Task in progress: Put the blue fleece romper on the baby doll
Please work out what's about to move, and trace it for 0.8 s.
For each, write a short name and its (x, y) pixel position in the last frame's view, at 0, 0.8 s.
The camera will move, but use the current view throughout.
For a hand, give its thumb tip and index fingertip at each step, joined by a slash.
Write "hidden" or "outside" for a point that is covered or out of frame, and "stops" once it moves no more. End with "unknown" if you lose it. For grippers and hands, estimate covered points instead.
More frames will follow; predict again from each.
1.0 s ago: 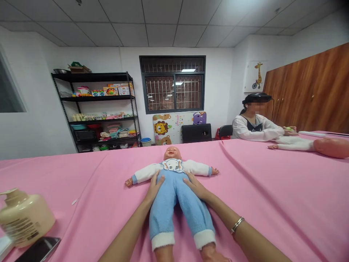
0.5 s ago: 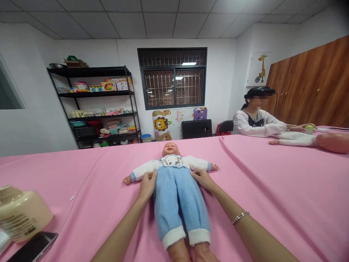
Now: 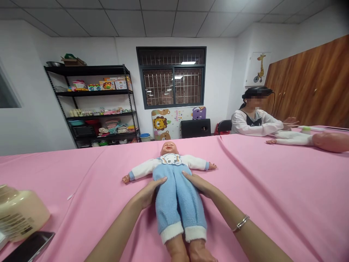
left hand: (166, 179)/(171, 178) (160, 173)/(155, 167)
right hand: (185, 171)/(181, 175) (185, 172)/(190, 163)

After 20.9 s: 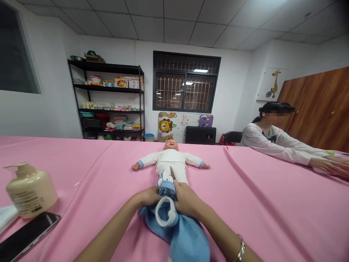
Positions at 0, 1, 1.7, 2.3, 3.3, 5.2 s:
baby doll in white top with blue cuffs: (171, 163) (171, 163) (171, 163) (174, 168) (174, 169) (175, 171)
blue fleece romper: (177, 221) (177, 197) (177, 201) (179, 215) (183, 196) (192, 224)
left hand: (167, 201)/(166, 199) (166, 175)/(169, 172) (163, 172)/(167, 171) (166, 174)/(165, 175) (166, 188)/(169, 189) (183, 206)/(192, 212)

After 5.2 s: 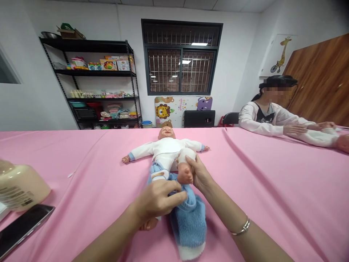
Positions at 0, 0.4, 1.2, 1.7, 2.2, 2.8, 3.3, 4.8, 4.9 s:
baby doll in white top with blue cuffs: (168, 156) (169, 156) (170, 155) (170, 155) (170, 155) (170, 155) (168, 157) (170, 162) (170, 163)
blue fleece romper: (184, 210) (176, 201) (173, 183) (173, 186) (172, 183) (168, 180) (169, 186) (175, 189) (176, 191)
left hand: (176, 193)/(185, 198) (166, 176)/(169, 175) (167, 161)/(169, 160) (170, 164)/(172, 161) (165, 159)/(167, 157) (152, 150)/(154, 153) (159, 163)/(161, 158) (150, 177)/(156, 173) (148, 179)/(154, 174)
right hand: (183, 157)/(185, 147) (175, 164)/(174, 155) (185, 166)/(182, 161) (182, 161)/(181, 160) (181, 159)/(178, 159) (188, 165)/(187, 162) (176, 167)/(176, 165) unknown

